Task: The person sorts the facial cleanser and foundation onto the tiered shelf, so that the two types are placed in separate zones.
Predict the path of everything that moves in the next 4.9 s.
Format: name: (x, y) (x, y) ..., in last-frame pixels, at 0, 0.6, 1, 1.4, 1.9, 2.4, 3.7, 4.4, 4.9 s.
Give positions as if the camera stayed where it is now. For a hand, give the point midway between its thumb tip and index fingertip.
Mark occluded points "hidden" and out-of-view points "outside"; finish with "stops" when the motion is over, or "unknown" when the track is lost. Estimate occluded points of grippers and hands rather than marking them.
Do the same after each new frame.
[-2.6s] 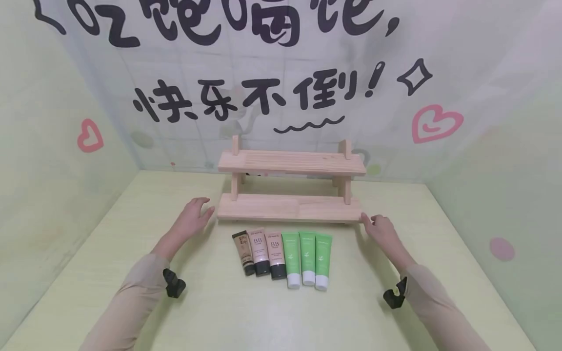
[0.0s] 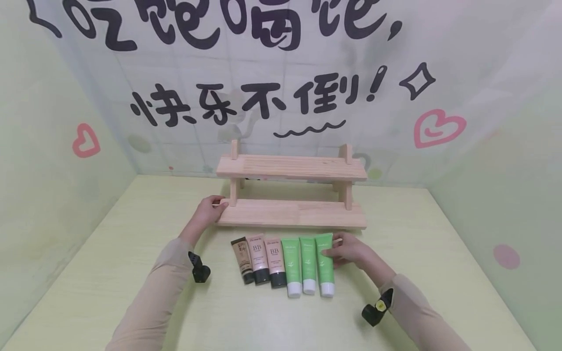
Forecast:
green facial cleanser tube: (326, 263) (319, 247) (309, 234) (296, 218) (283, 202) (271, 189) (248, 143) stops
right hand: (327, 249) (320, 232) (308, 222) (295, 207) (281, 190) (269, 178) (248, 132) stops

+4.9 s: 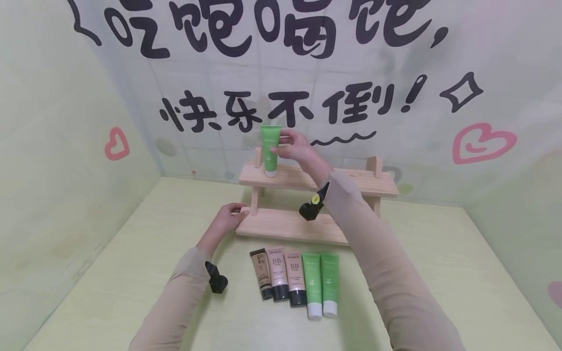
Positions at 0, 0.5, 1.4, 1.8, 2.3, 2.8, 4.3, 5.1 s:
right hand: (274, 141) (287, 149) (301, 187) (311, 202) (319, 225) (331, 246) (333, 266) (335, 267)

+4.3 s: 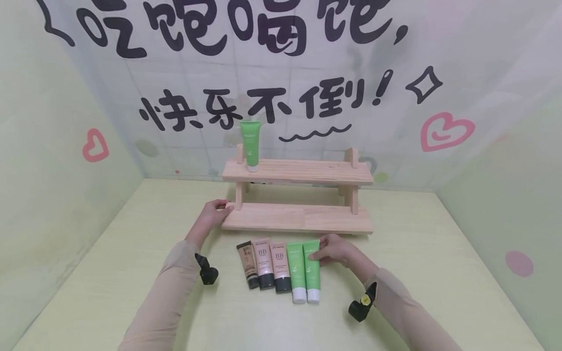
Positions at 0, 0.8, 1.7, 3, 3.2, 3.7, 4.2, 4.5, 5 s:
green facial cleanser tube: (312, 271) (316, 271) (317, 256) (312, 231) (310, 225) (307, 214) (306, 202) (305, 195) (306, 178)
right hand: (315, 254) (316, 254) (316, 241) (313, 216) (310, 212) (308, 202) (307, 189) (307, 183) (307, 167)

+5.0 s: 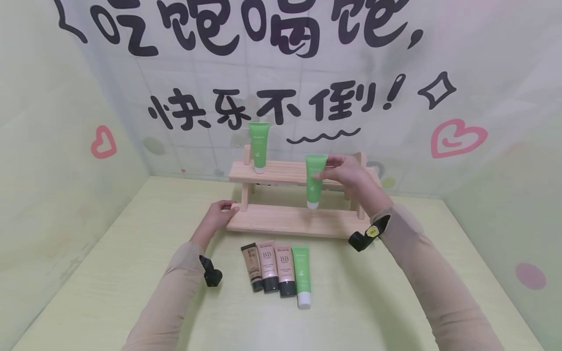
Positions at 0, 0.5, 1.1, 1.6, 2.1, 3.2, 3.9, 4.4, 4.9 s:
green facial cleanser tube: (314, 181) (314, 165) (309, 151) stops
right hand: (316, 170) (316, 154) (312, 140) (309, 140) (311, 142) (320, 150) (321, 160) (315, 171) (314, 183)

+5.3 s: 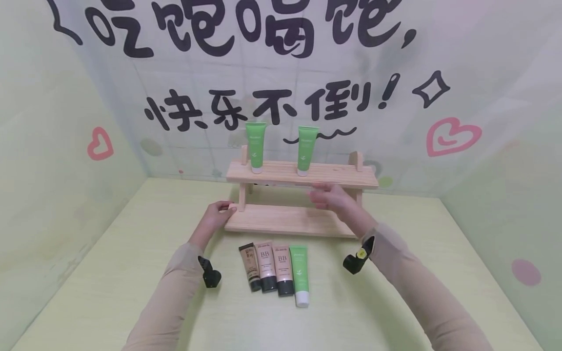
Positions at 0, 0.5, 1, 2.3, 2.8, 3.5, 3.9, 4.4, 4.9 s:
right hand: (312, 191) (307, 202) (303, 214) (307, 248) (303, 257) (299, 260) (296, 260) (297, 260) (302, 260)

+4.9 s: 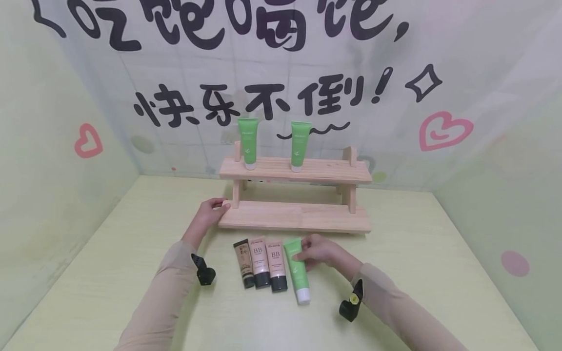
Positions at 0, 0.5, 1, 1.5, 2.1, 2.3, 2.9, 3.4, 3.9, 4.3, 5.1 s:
green facial cleanser tube: (298, 270) (301, 268) (305, 264) (309, 260) (311, 249) (311, 245) (313, 237) (320, 228) (328, 220) (332, 215) (339, 202)
right hand: (296, 256) (298, 255) (303, 251) (307, 247) (308, 234) (309, 232) (312, 224) (320, 214) (329, 206) (334, 202) (342, 189)

